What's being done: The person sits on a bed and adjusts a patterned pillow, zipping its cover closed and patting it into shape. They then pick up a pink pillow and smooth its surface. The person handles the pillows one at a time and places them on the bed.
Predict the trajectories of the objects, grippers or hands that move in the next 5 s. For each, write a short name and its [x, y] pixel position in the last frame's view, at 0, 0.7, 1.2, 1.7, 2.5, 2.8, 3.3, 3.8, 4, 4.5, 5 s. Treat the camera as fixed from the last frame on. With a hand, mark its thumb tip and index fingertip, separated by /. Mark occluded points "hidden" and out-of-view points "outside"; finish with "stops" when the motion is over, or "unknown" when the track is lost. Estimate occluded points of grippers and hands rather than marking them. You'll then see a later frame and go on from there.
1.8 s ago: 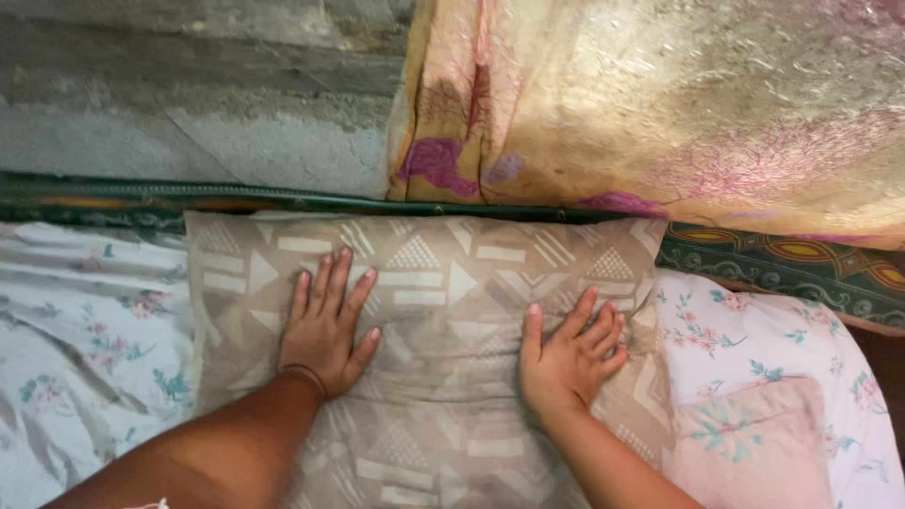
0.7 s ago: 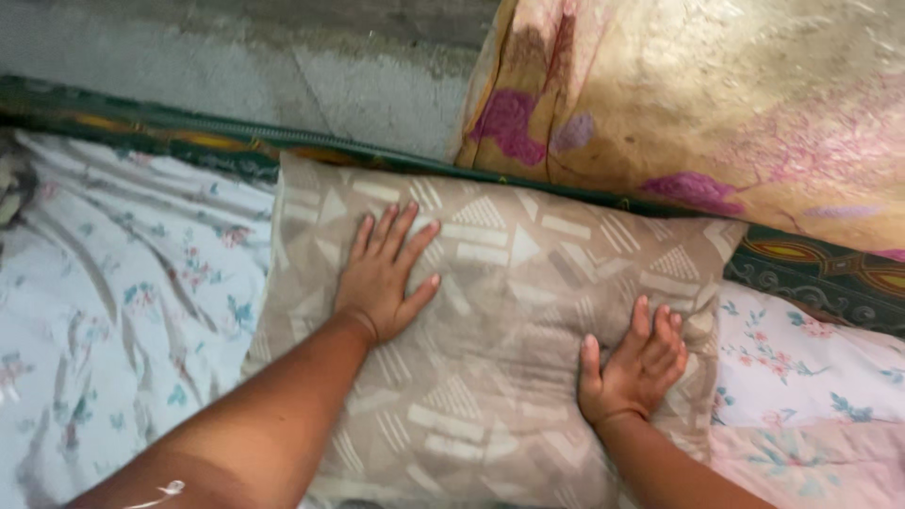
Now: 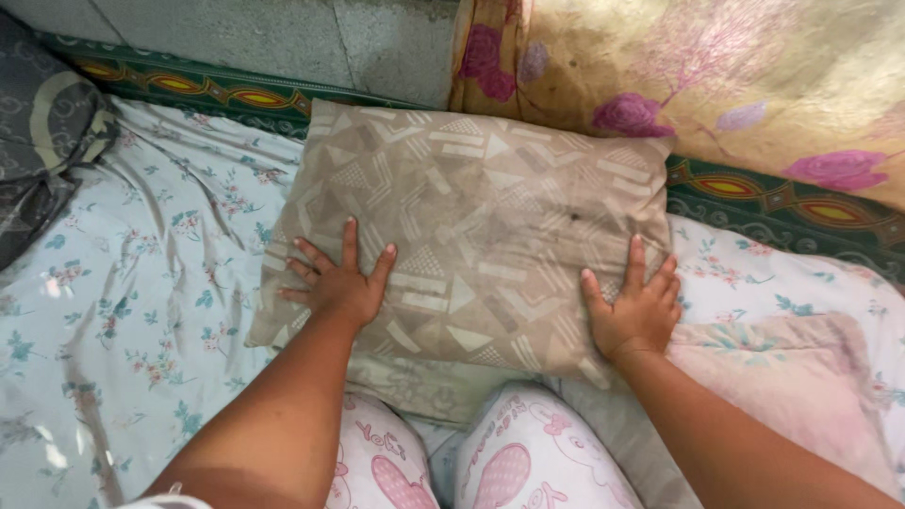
beige geometric-patterned pillow with yellow zipper: [470, 240] [469, 281] [457, 206] [454, 203] [459, 224] [451, 224] [458, 229] [465, 227] stops
left hand: [396, 249]/[348, 220] [335, 279]/[266, 274] [153, 113]/[193, 132] [205, 110]/[227, 138] [375, 242]/[360, 232] [556, 383]/[549, 379] [583, 370]/[576, 363] [636, 343]/[618, 335] [635, 331]/[619, 327] [641, 319]/[629, 307] [634, 325]/[625, 314]
right hand: [586, 280]/[640, 240] [610, 307]/[679, 314] [773, 115]/[736, 135] [725, 140]/[744, 180] [632, 287]/[681, 274] [597, 361]/[613, 334] [622, 355]/[621, 356] [627, 362]/[634, 364] [626, 360]/[633, 361] [633, 344]/[644, 346] [624, 344]/[633, 347]

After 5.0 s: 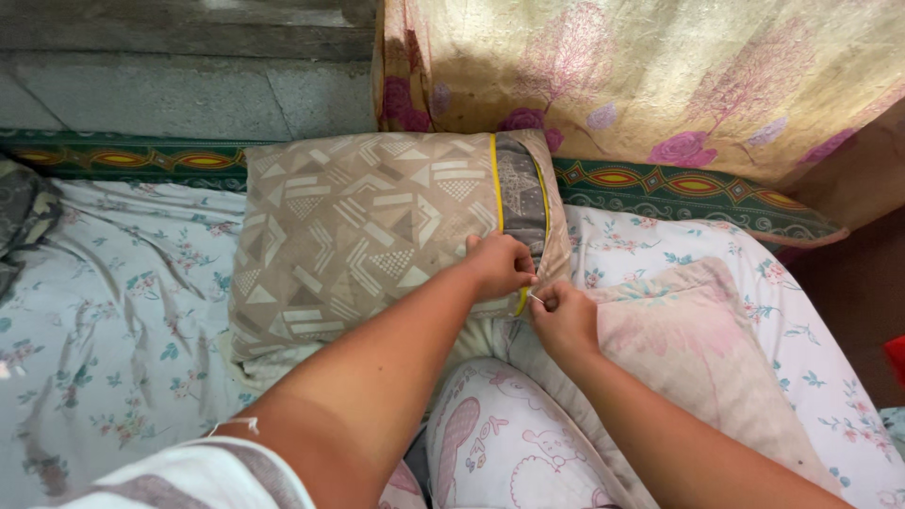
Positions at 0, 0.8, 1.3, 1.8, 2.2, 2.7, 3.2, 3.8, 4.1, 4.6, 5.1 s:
left hand: [532, 284]/[526, 278] [519, 313]/[512, 298] [523, 311]/[515, 301] [515, 317]/[505, 299] [511, 317]/[503, 302] [508, 320]/[500, 303] [510, 317]/[501, 303] [509, 317]/[501, 300] [510, 319]/[499, 302] stops
right hand: [530, 301]/[537, 302] [527, 284]/[534, 292] [537, 285]/[537, 297] [528, 293]/[526, 303] [525, 297]/[524, 304] [523, 299]/[521, 306] [524, 299]/[522, 309] [524, 301]/[520, 312] stops

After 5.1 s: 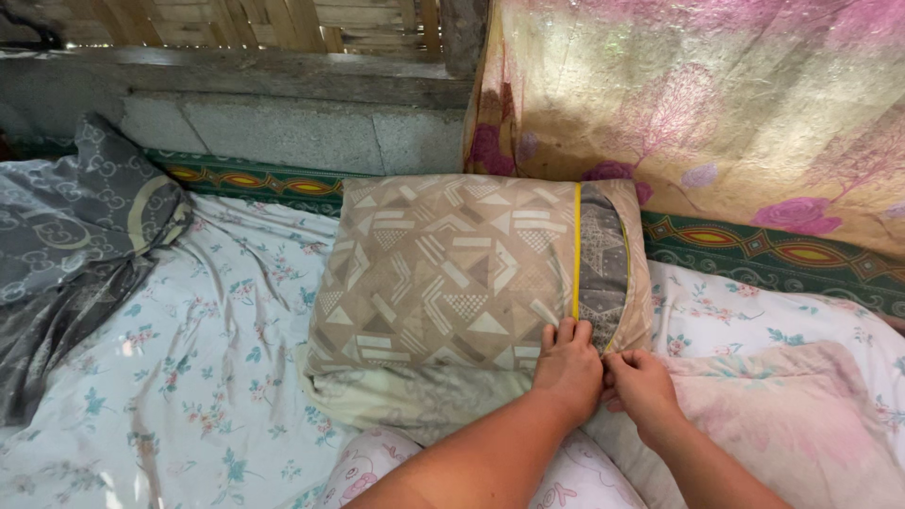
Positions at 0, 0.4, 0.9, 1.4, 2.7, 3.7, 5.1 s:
left hand: [598, 373]/[588, 358] [606, 376]/[593, 365] [611, 373]/[600, 361] [612, 372]/[604, 368] [637, 366]/[628, 346] [642, 353]/[628, 336] [619, 340]/[628, 334]
right hand: [607, 355]/[605, 369] [607, 357]/[604, 373] [611, 361]/[609, 374] [632, 361]/[631, 371] [633, 384]/[629, 370] [635, 360]/[618, 373] [625, 376]/[619, 388]

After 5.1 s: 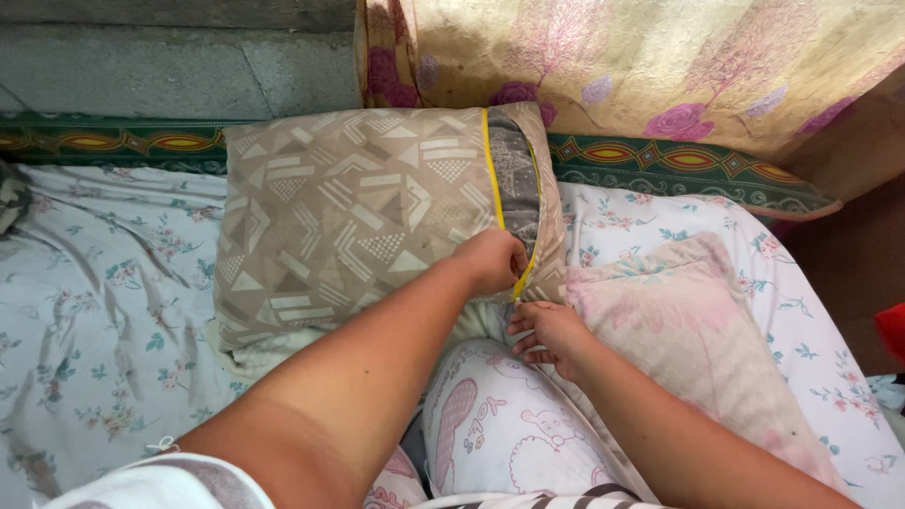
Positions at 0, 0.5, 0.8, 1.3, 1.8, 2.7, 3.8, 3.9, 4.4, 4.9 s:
left hand: [512, 277]/[520, 270] [495, 310]/[491, 299] [509, 306]/[497, 297] [511, 303]/[509, 299] [508, 299]/[506, 294] [511, 301]/[503, 300] [510, 299]/[500, 298] [510, 300]/[500, 299] [512, 301]/[503, 299] [515, 307]/[510, 301]
right hand: [519, 310]/[515, 323] [521, 311]/[518, 320] [523, 306]/[520, 314] [524, 285]/[527, 301] [525, 295]/[530, 306] [519, 299]/[523, 309] [518, 307]/[520, 311] [520, 308]/[521, 313] [531, 296]/[527, 302] [531, 301]/[531, 305]

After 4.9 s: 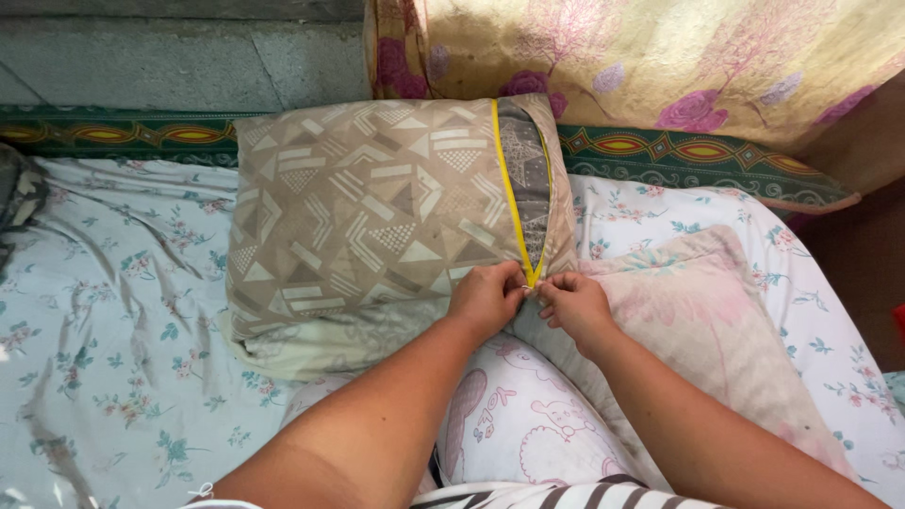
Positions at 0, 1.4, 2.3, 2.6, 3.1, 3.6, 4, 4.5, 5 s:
left hand: [524, 290]/[519, 284] [540, 274]/[536, 250] [544, 266]/[535, 261] [539, 267]/[537, 262] [512, 288]/[506, 278] [530, 253]/[531, 274] [534, 264]/[518, 263] stops
right hand: [540, 284]/[539, 289] [529, 296]/[524, 301] [527, 290]/[524, 303] [525, 292]/[520, 303] [535, 286]/[531, 295] [538, 243]/[537, 252] [540, 250]/[541, 262] [538, 230]/[541, 236] [540, 220]/[543, 230]

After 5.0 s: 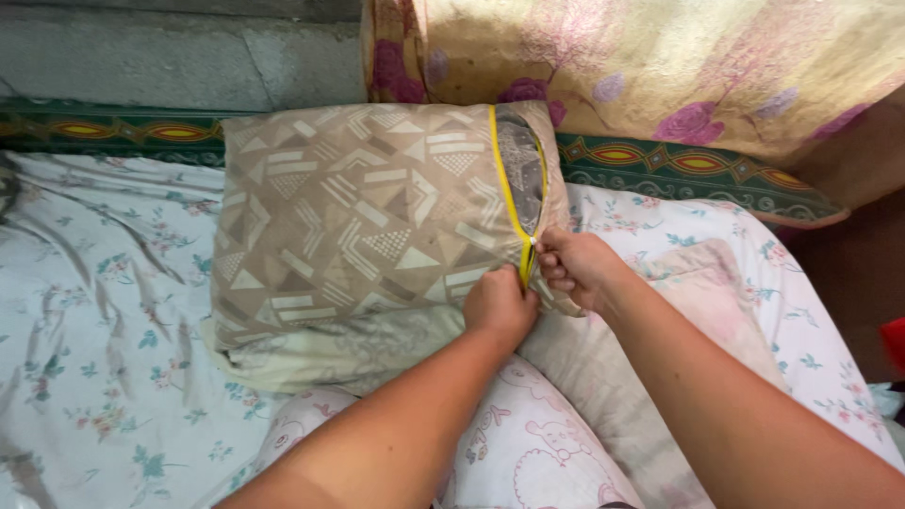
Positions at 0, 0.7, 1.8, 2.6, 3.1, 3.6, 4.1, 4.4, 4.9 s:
left hand: [537, 290]/[520, 287] [540, 272]/[528, 271] [525, 238]/[532, 191] [533, 248]/[515, 238] [531, 248]/[512, 238] [529, 239]/[520, 248] [531, 239]/[519, 243] [525, 213]/[515, 213] [524, 182]/[526, 179]
right hand: [545, 240]/[547, 251] [548, 257]/[550, 270] [549, 227]/[548, 237] [535, 234]/[538, 224] [531, 236]/[529, 225] [526, 221]/[530, 215] [524, 169]/[526, 162] [530, 188]/[530, 185] [533, 184]/[536, 181]

